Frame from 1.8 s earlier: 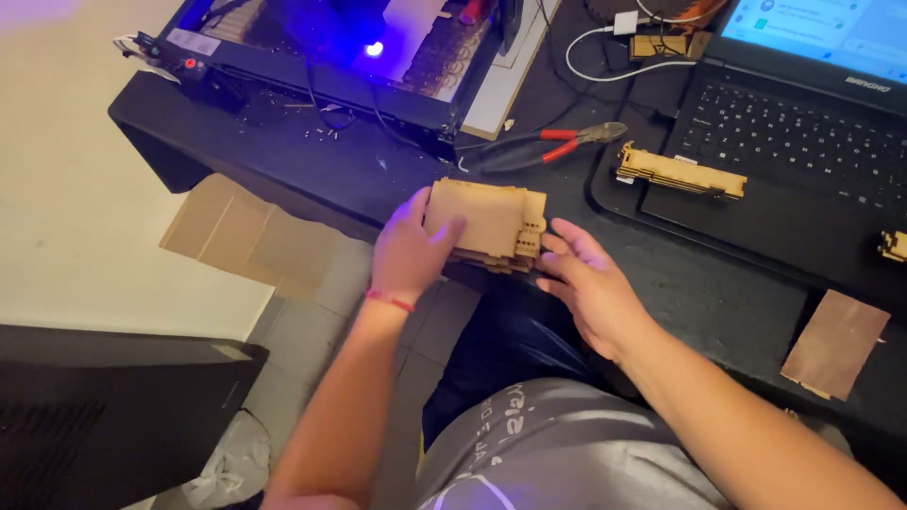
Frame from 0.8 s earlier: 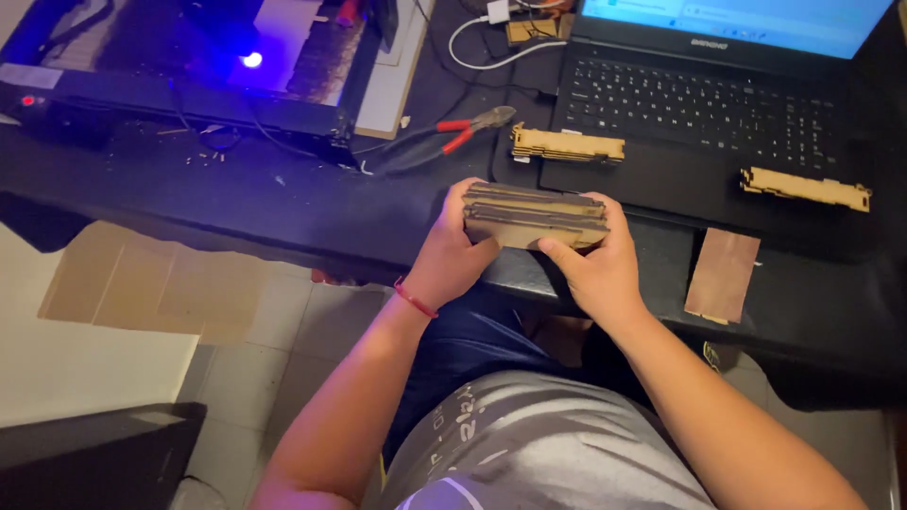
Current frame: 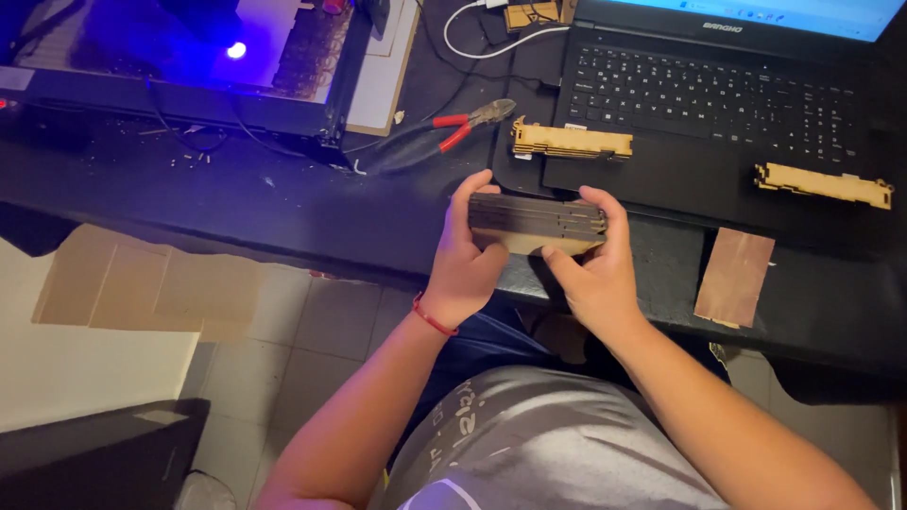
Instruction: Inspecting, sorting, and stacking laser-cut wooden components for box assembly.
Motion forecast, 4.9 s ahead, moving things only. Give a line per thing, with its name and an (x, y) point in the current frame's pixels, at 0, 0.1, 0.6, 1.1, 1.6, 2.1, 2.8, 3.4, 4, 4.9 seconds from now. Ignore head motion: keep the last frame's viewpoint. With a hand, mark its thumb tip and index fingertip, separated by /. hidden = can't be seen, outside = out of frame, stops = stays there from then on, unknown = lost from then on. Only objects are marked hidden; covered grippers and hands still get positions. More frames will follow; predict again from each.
stack of laser-cut wooden panels: (536, 224) (529, 225) (518, 262) (531, 270) stops
plain tabbed wooden panel: (530, 244) (527, 244) (518, 254) (432, 198) (367, 221) stops
engraved perforated wooden panels: hidden hidden hidden (534, 260) (538, 258) (549, 250) (588, 217) (521, 214) (503, 202) (752, 177)
left hand: (492, 248)/(487, 172) (484, 254)/(477, 172) (502, 305)/(501, 210) (426, 265)/(425, 166) (374, 270)/(363, 194) (483, 264)/(489, 267) (508, 185)/(524, 193) (452, 187)/(463, 186) (409, 151)/(472, 162) (437, 206)/(447, 197)
right hand: (544, 253)/(589, 190) (539, 255)/(584, 189) (540, 245)/(556, 205) (594, 264)/(590, 226) (587, 323)/(592, 220) (596, 297)/(609, 209) (624, 226)/(623, 241) (558, 217)/(558, 223) (544, 203)/(541, 215) (801, 226)/(777, 194)

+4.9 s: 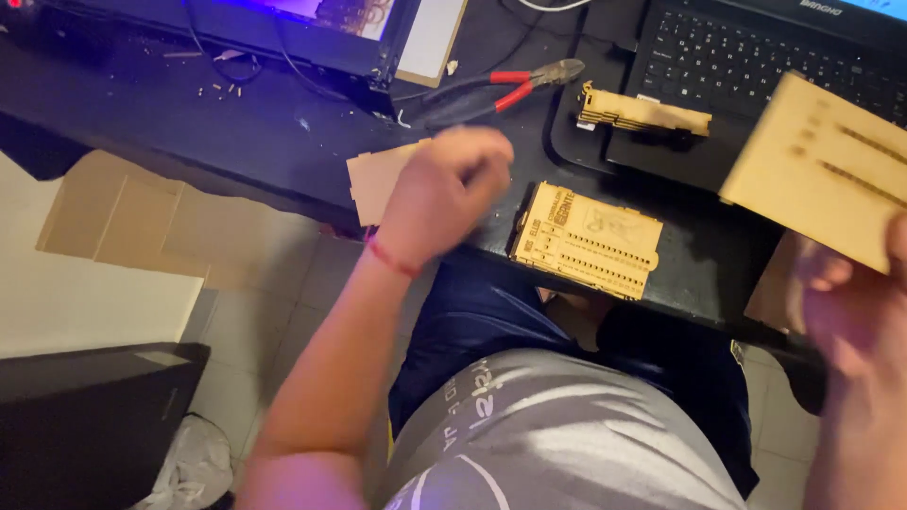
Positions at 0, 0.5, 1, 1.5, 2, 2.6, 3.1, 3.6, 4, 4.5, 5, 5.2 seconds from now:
engraved perforated wooden panels: (836, 170) (856, 226) (870, 266) (873, 231) (845, 249) (614, 240) (617, 239) (627, 251) (684, 237) (742, 251) stops
plain tabbed wooden panel: hidden hidden hidden hidden hidden hidden hidden hidden (623, 235) (623, 235) (609, 240) (604, 242)
left hand: (491, 163)/(502, 154) (364, 161)/(366, 163) (356, 174)/(370, 163) (563, 271)/(563, 261) (320, 146)/(321, 151) (528, 279)/(551, 177) (533, 282)/(579, 182) (583, 311)/(622, 195) (657, 300)/(723, 159) (529, 267)/(579, 182) (555, 275)/(577, 181) (559, 274)/(575, 186)
right hand: (895, 228)/(865, 191) (738, 261)/(718, 261) outside outside/(897, 262) (885, 340)/(863, 322) (681, 250)/(660, 243) (699, 266)/(667, 243) (640, 301)/(662, 241) (657, 296)/(718, 233) (693, 300)/(812, 191) (691, 300)/(785, 202) (695, 298)/(766, 203)

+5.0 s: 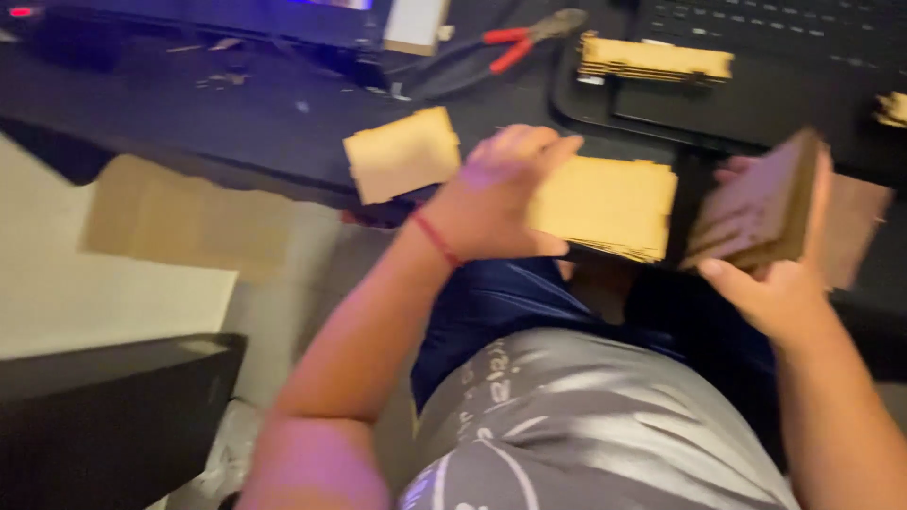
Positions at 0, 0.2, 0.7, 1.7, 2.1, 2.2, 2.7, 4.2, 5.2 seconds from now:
engraved perforated wooden panels: (757, 207) (756, 206) (754, 203) (762, 201) (761, 203) (763, 203) (760, 201) (765, 202) (778, 208)
plain tabbed wooden panel: (602, 203) (595, 204) (377, 150) (438, 141) (438, 141) hidden hidden hidden hidden
plain tabbed wooden panel: hidden hidden (592, 201) (595, 198) (554, 172) (501, 141) (471, 189) stops
engraved perforated wooden panel: hidden hidden hidden hidden (607, 207) (607, 207) (607, 207) (635, 211) (622, 219)
left hand: (558, 247)/(576, 146) (562, 245)/(573, 151) (365, 212)/(340, 121) (533, 254)/(566, 143) (511, 220)/(535, 103) (469, 198)/(474, 82) (458, 219)/(475, 127) (560, 241)/(570, 236) (567, 168)/(666, 166)
right hand: (704, 263)/(806, 147) (709, 261)/(785, 151) (708, 258)/(770, 160) (716, 256)/(783, 150) (716, 257)/(776, 159) (714, 257)/(779, 160) (716, 255)/(782, 155) (716, 258)/(793, 154) (731, 256)/(769, 172)

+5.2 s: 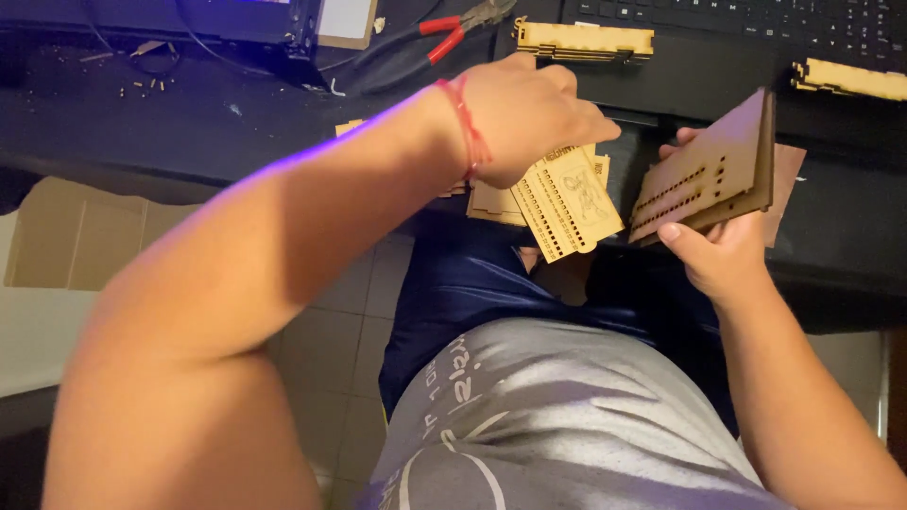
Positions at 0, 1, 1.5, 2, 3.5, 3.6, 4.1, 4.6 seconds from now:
engraved perforated wooden panels: (704, 171) (692, 176) (691, 174) (691, 174) (689, 173) (692, 168) (685, 177) (685, 181)
engraved perforated wooden panel: (564, 195) (559, 186) (557, 184) (555, 183) (557, 182) (557, 182) (556, 180) (473, 164)
left hand: (509, 150)/(603, 141) (471, 142)/(469, 153) (479, 146)/(469, 151) (466, 148)/(463, 138) (510, 282)/(468, 297) (526, 260)/(517, 293) (557, 244)/(566, 272) (525, 235)/(527, 261)
right hand: (667, 221)/(694, 138) (654, 231)/(703, 138) (652, 231)/(701, 137) (652, 231)/(706, 135) (652, 227)/(694, 137) (653, 227)/(700, 133) (637, 231)/(733, 110) (640, 237)/(732, 123)

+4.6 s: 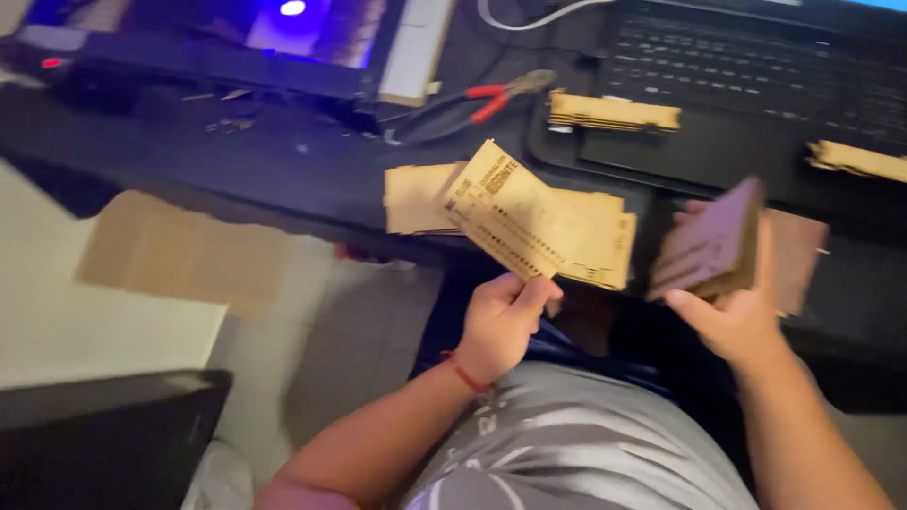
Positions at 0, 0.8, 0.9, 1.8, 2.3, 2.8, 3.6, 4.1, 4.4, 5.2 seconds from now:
engraved perforated wooden panels: (709, 245) (757, 241) (767, 243) (886, 267) (880, 260) (749, 249) (720, 222) (722, 223) (723, 223) (735, 229)
engraved perforated wooden panel: (510, 213) (652, 193) (686, 185) (701, 183) (699, 193) (750, 260) hidden hidden hidden hidden
plain tabbed wooden panel: (574, 232) (574, 232) (574, 232) (574, 232) (574, 232) (574, 232) (571, 224) (524, 143) (438, 177) (430, 188)
left hand: (552, 281)/(553, 306) (617, 267)/(564, 297) (642, 261)/(591, 291) (661, 276)/(646, 298) (666, 296)/(614, 300) (667, 312)/(633, 310) (539, 247)/(584, 209) (501, 192)/(532, 123) (440, 221)/(446, 154) (535, 256)/(570, 207)
right hand: (663, 294)/(754, 196) (702, 294)/(746, 210) (711, 291)/(750, 214) (812, 326)/(845, 228) (825, 304)/(818, 220) (719, 308)/(749, 214) (663, 262)/(785, 175) (665, 265)/(787, 180) (668, 263)/(788, 180) (683, 270)/(778, 193)

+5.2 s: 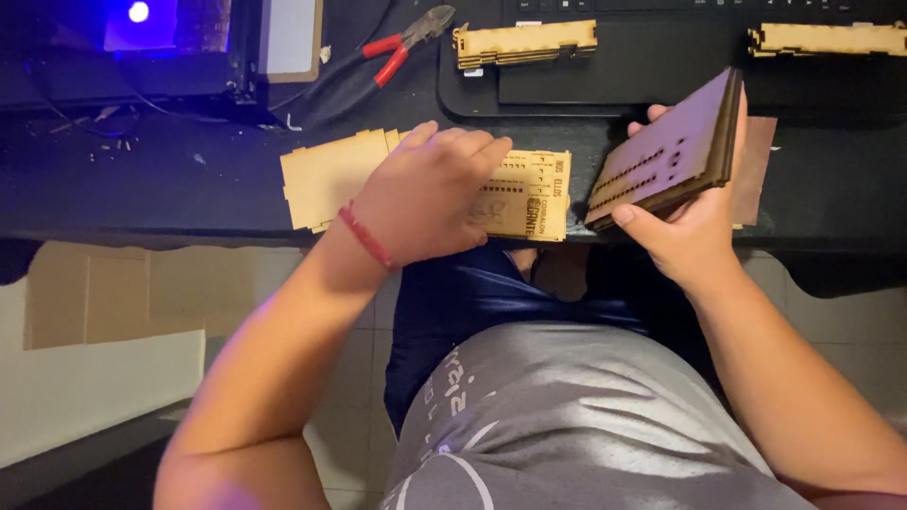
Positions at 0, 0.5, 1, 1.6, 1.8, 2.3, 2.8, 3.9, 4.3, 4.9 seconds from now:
engraved perforated wooden panels: (667, 153) (663, 156) (653, 156) (654, 151) (619, 188) (615, 208) hidden (610, 183) stops
engraved perforated wooden panel: (507, 194) (544, 113) (530, 115) (537, 141) (497, 151) (531, 143) (650, 170) (619, 270) (424, 309) (166, 395)
reddish-brown sandpaper piece: (755, 167) (755, 167) (755, 167) (755, 167) (755, 167) (755, 167) (755, 167) (724, 170) (548, 246) (95, 442)
left hand: (472, 226)/(496, 165) (559, 182)/(489, 73) (533, 125)/(520, 119) (518, 159)/(514, 129) (469, 169)/(482, 136) (479, 148)/(507, 102) (569, 153)/(615, 136) (615, 258)/(603, 277) (410, 311)/(430, 277) (202, 382)/(218, 359)
right hand: (623, 208)/(707, 101) (620, 208)/(725, 93) (608, 206)/(726, 81) (603, 217)/(698, 80) (607, 242)/(591, 133) (590, 253)/(576, 175) (679, 280)/(668, 235) (715, 164)/(739, 160) (620, 222)/(575, 170) (239, 347)/(158, 356)

